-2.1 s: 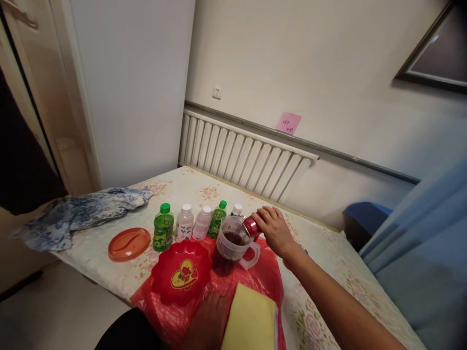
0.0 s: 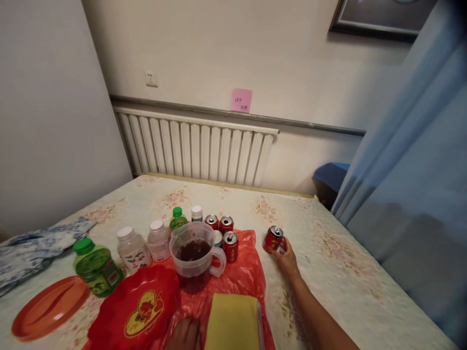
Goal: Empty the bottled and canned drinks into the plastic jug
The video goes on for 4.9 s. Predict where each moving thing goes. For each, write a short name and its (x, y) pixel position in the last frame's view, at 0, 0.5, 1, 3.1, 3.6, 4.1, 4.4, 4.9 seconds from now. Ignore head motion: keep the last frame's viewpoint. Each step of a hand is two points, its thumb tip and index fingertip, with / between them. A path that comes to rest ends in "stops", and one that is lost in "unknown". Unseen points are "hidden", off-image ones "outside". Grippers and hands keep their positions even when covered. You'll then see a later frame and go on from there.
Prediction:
red drink can: (274, 240) (271, 242) (258, 236) (204, 234) (204, 236) (238, 227) (249, 235) (243, 239)
right hand: (275, 250)/(283, 238) (265, 247)/(273, 233) (255, 242)/(259, 226) (213, 228)/(201, 221) (214, 228)/(202, 221) (235, 237)/(239, 223) (245, 241)/(248, 233) (240, 250)/(244, 236)

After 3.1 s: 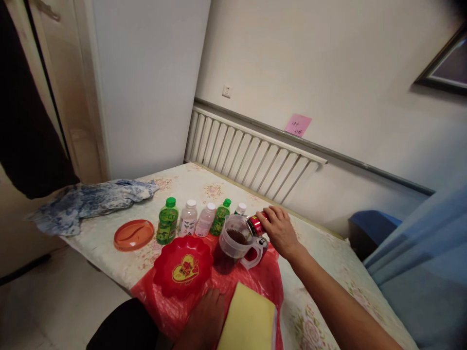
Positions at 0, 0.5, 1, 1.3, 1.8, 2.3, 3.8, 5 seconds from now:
red drink can: (257, 225) (256, 226) (277, 232) (280, 244) (272, 246) stops
right hand: (263, 223)/(256, 214) (264, 224)/(256, 214) (273, 239)/(277, 229) (276, 247)/(279, 242) (269, 253)/(273, 244) outside/(284, 342) (309, 330)/outside (302, 331)/outside

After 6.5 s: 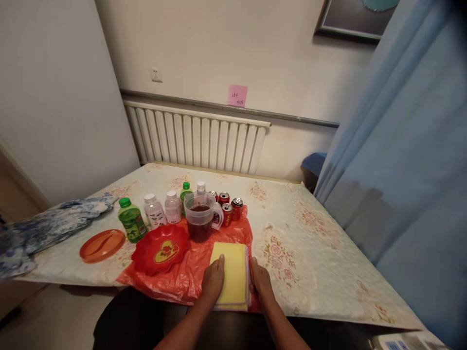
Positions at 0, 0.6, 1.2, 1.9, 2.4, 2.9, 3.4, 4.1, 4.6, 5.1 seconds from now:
red drink can: (227, 214) (227, 214) (227, 214) (227, 212) (234, 233) (218, 246) (213, 247) (211, 250) (200, 248) (199, 251)
left hand: (222, 255)/(225, 266) (224, 252)/(223, 262) (215, 260)/(223, 257) (213, 255)/(220, 253) (213, 250)/(218, 243) (206, 263)/(219, 238) (206, 264)/(215, 238) (203, 265)/(213, 239) (189, 261)/(202, 238) unknown
right hand: (254, 255)/(249, 279) (247, 267)/(249, 279) (235, 229)/(238, 224) (219, 210)/(223, 208) (230, 232)/(238, 221) (213, 251)/(216, 232) (207, 238)/(212, 233) (206, 236)/(210, 237) (218, 212)/(219, 213) (212, 209)/(215, 219)

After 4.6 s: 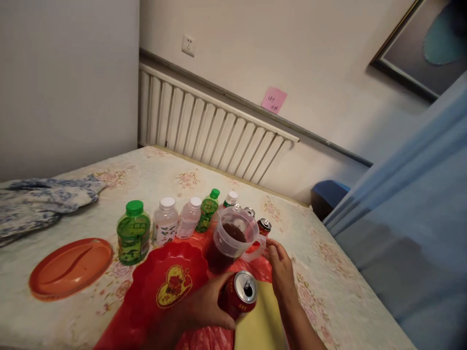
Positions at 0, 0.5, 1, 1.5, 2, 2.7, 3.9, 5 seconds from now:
red drink can: (239, 295) (239, 301) (238, 307) (225, 261) (221, 253) stops
clear plastic jug with handle: (231, 240) (229, 241) (248, 239) (280, 259) (277, 263) (272, 263) stops
right hand: (270, 244)/(264, 242) (258, 236)/(260, 251) (283, 228)/(287, 246) (314, 233)/(323, 254) (304, 236)/(315, 257) (294, 236)/(305, 256) (288, 235)/(302, 254) (287, 235)/(302, 254)

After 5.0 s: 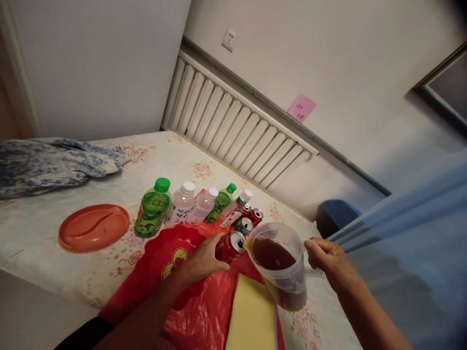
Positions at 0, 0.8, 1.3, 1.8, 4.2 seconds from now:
red drink can: (231, 247) (231, 248) (231, 247) (231, 248) (254, 292)
clear plastic jug with handle: (279, 264) (279, 265) (280, 265) (279, 265) (243, 234)
left hand: (226, 266)/(232, 235) (227, 267)/(232, 237) (227, 267)/(231, 236) (226, 267)/(230, 236) (247, 319)/(260, 275)
right hand: (303, 241)/(316, 263) (303, 241)/(316, 263) (303, 242)/(316, 262) (302, 242)/(316, 262) (255, 318)/(263, 280)

